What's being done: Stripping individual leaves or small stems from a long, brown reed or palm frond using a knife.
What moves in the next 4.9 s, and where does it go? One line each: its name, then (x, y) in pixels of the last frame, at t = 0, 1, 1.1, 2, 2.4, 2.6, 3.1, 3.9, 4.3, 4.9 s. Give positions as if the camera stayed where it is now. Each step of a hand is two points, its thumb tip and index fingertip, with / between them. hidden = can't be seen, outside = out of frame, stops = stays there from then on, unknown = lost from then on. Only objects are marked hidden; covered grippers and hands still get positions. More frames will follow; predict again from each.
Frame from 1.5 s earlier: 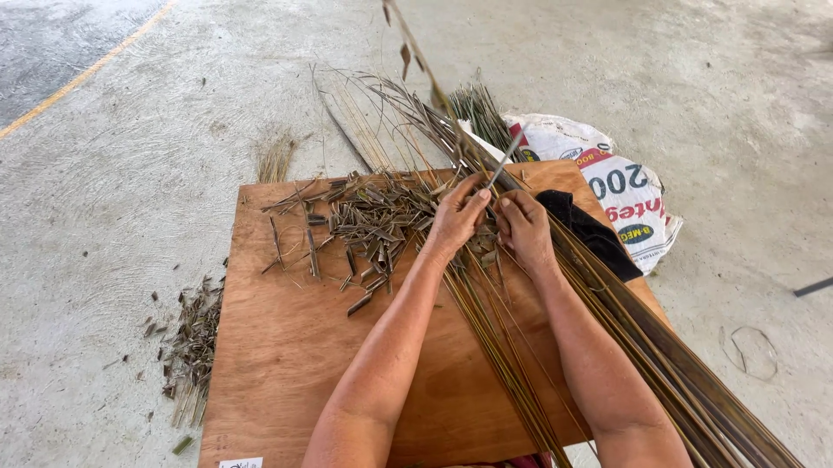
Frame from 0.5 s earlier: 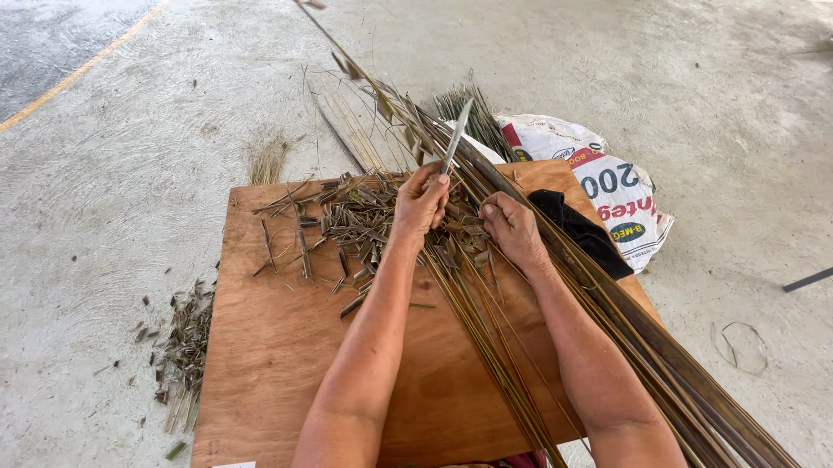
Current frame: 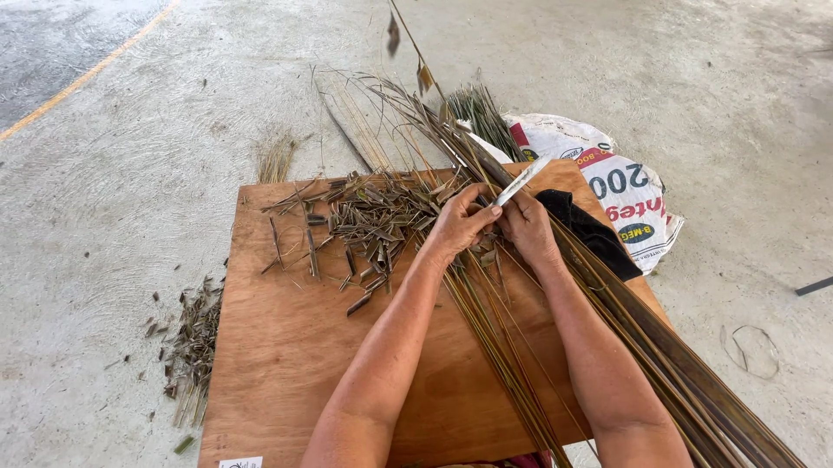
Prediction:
knife with silver blade: (512, 190) (509, 189) (508, 187) (513, 197) (510, 185) (500, 179) (516, 197) (502, 175) (511, 193) (503, 179)
long brown palm leaf rib: (463, 137) (469, 142) (466, 143) (478, 148) (471, 155) (462, 157) (479, 162) (468, 170) (477, 172) (470, 174)
left hand: (500, 211)/(499, 194) (493, 209)/(487, 197) (492, 209)/(487, 207) (497, 219)/(492, 205) (490, 209)/(484, 206) (484, 202)/(478, 204) (495, 222)/(491, 207) (483, 201)/(477, 192) (493, 217)/(487, 208) (483, 200)/(479, 200)
right hand: (503, 198)/(496, 207) (495, 208)/(490, 212) (492, 212)/(487, 211) (491, 221)/(490, 229) (489, 237)/(491, 241) (487, 246)/(495, 251) (488, 222)/(487, 227) (485, 233)/(491, 239) (486, 228)/(486, 229) (488, 232)/(493, 235)

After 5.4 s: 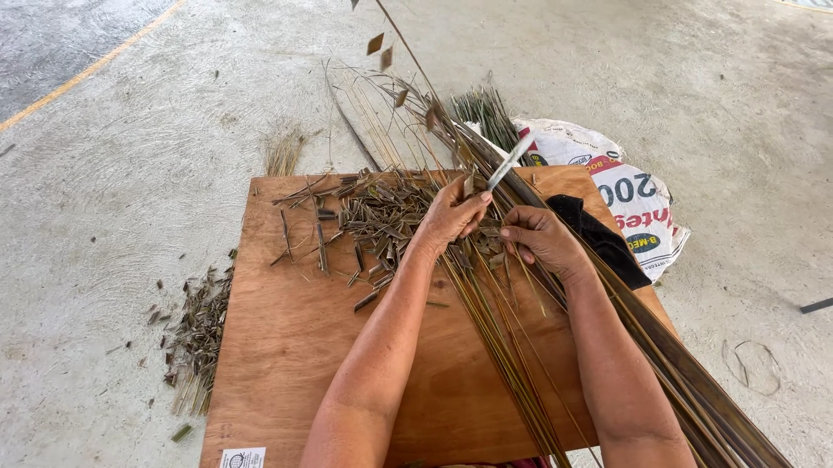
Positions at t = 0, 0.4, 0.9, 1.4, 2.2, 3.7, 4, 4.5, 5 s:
knife with silver blade: (502, 170) (519, 190) (494, 159) (520, 181) (491, 164) (518, 182) (503, 174) (526, 196) (513, 182)
long brown palm leaf rib: (471, 164) (488, 167) (477, 178) (498, 181) (480, 190) (496, 191) (492, 201) (503, 201) (498, 207)
left hand: (487, 192)/(484, 196) (503, 213)/(501, 214) (482, 188)/(482, 189) (504, 203)/(501, 202) (479, 185)/(476, 189) (502, 204)/(501, 207) (493, 198)/(488, 201) (509, 212)/(507, 203) (498, 205)/(494, 209)
right hand: (501, 231)/(504, 231) (502, 222)/(506, 226) (496, 258)/(507, 259) (509, 214)/(501, 217) (493, 235)/(494, 244) (505, 217)/(502, 223) (498, 229)/(500, 236) (510, 215)/(501, 222) (506, 219)/(495, 226)

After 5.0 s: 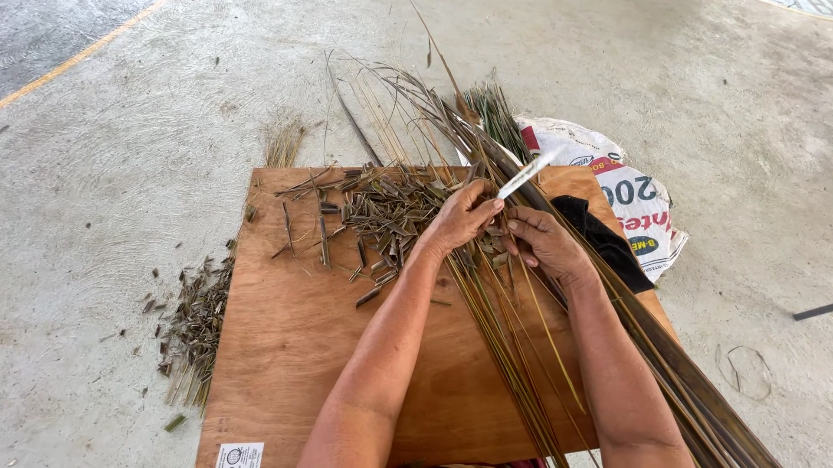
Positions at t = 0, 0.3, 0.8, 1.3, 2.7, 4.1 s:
knife with silver blade: (518, 181) (496, 168) (506, 172) (512, 184) (522, 191) (521, 192)
long brown palm leaf rib: (502, 205) (487, 203) (493, 191) (492, 188) (505, 205) (506, 212)
left hand: (502, 204)/(497, 207) (480, 191)/(479, 192) (488, 193)/(482, 186) (494, 202)/(493, 200) (509, 211)/(505, 209) (505, 213)/(500, 214)

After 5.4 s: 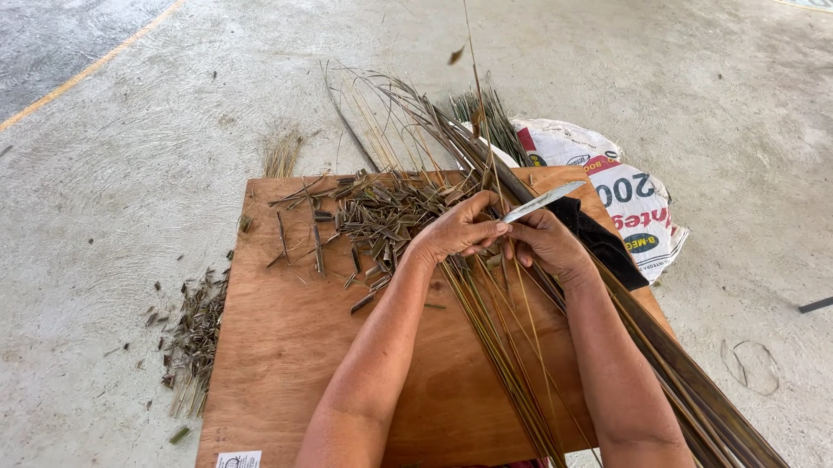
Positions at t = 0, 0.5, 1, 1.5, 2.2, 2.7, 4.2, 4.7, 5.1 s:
knife with silver blade: (527, 208) (488, 159) (531, 207) (502, 172) (529, 203) (509, 179) (529, 192) (515, 182) (513, 179)
long brown palm leaf rib: (504, 214) (486, 215) (505, 217) (494, 221) (509, 217) (505, 218) (510, 224) stops
left hand: (507, 222)/(505, 214) (477, 185)/(476, 192) (503, 221)/(502, 220) (489, 192)/(490, 196) (507, 222)/(507, 216) (499, 205)/(500, 206) (510, 217)/(504, 218) (502, 205)/(496, 211) (498, 197)/(496, 198)
right hand: (506, 223)/(500, 228) (496, 250)/(504, 257) (510, 222)/(502, 232) (504, 256)/(504, 268) (513, 213)/(502, 226) (516, 224)/(507, 240) (511, 232)/(502, 245) (508, 238)/(505, 252) (511, 237)/(507, 253)

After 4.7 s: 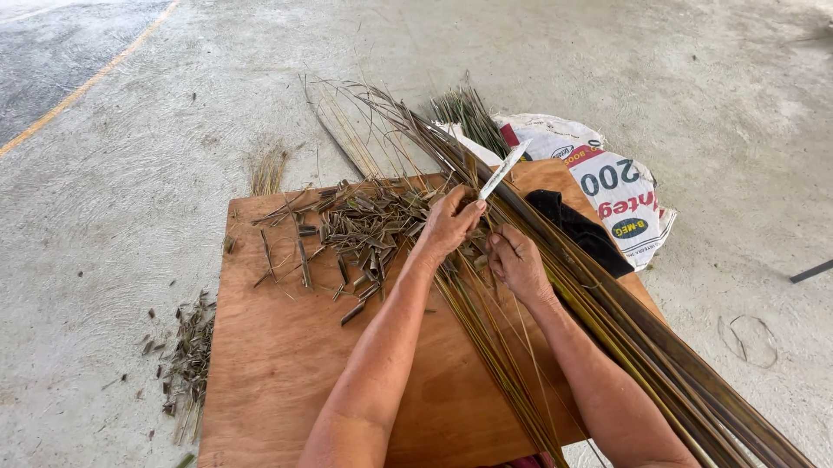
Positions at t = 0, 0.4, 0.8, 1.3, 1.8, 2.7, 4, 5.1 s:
knife with silver blade: (496, 179) (493, 177) (488, 167) (513, 194) (514, 210) (480, 170) (492, 178) (484, 172)
long brown palm leaf rib: (493, 226) (491, 223) (490, 225) (496, 227) (497, 230) (479, 237) (494, 235) (492, 232)
left hand: (484, 203)/(479, 209) (479, 196)/(478, 196) (475, 195)/(477, 199) (491, 215)/(491, 211) (489, 221)/(488, 217) (467, 193)/(470, 199) (477, 203)/(479, 199) (468, 195)/(469, 194)
right hand: (492, 236)/(490, 249) (495, 235)/(492, 250) (502, 238)/(499, 254) (505, 234)/(499, 246) (505, 237)/(497, 248) (489, 265)/(489, 280) (500, 245)/(498, 258) (501, 242)/(499, 255)

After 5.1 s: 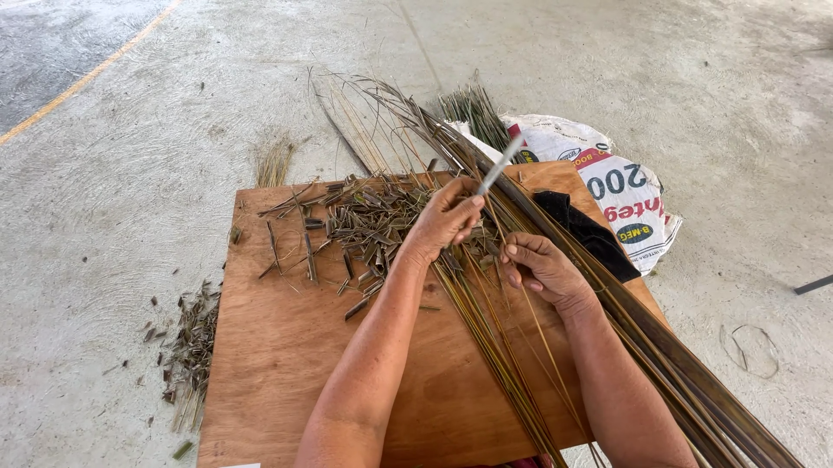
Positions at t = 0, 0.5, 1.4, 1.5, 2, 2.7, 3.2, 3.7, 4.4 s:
knife with silver blade: (495, 173) (526, 201) (500, 178) (508, 182) (518, 190) (517, 195) (518, 206) stops
left hand: (478, 196)/(479, 195) (504, 224)/(505, 220) (489, 202)/(488, 203) (493, 206)/(491, 205) (508, 215)/(508, 209) (498, 227)/(504, 207) (495, 225)/(499, 209) (506, 226)/(498, 224) (503, 226)/(503, 220)
right hand: (509, 244)/(507, 257) (522, 230)/(518, 247) (507, 253)/(506, 273) (513, 243)/(508, 257) (520, 229)/(515, 239) (515, 236)/(514, 248) (518, 228)/(510, 240) (509, 228)/(500, 236) (509, 229)/(496, 236)

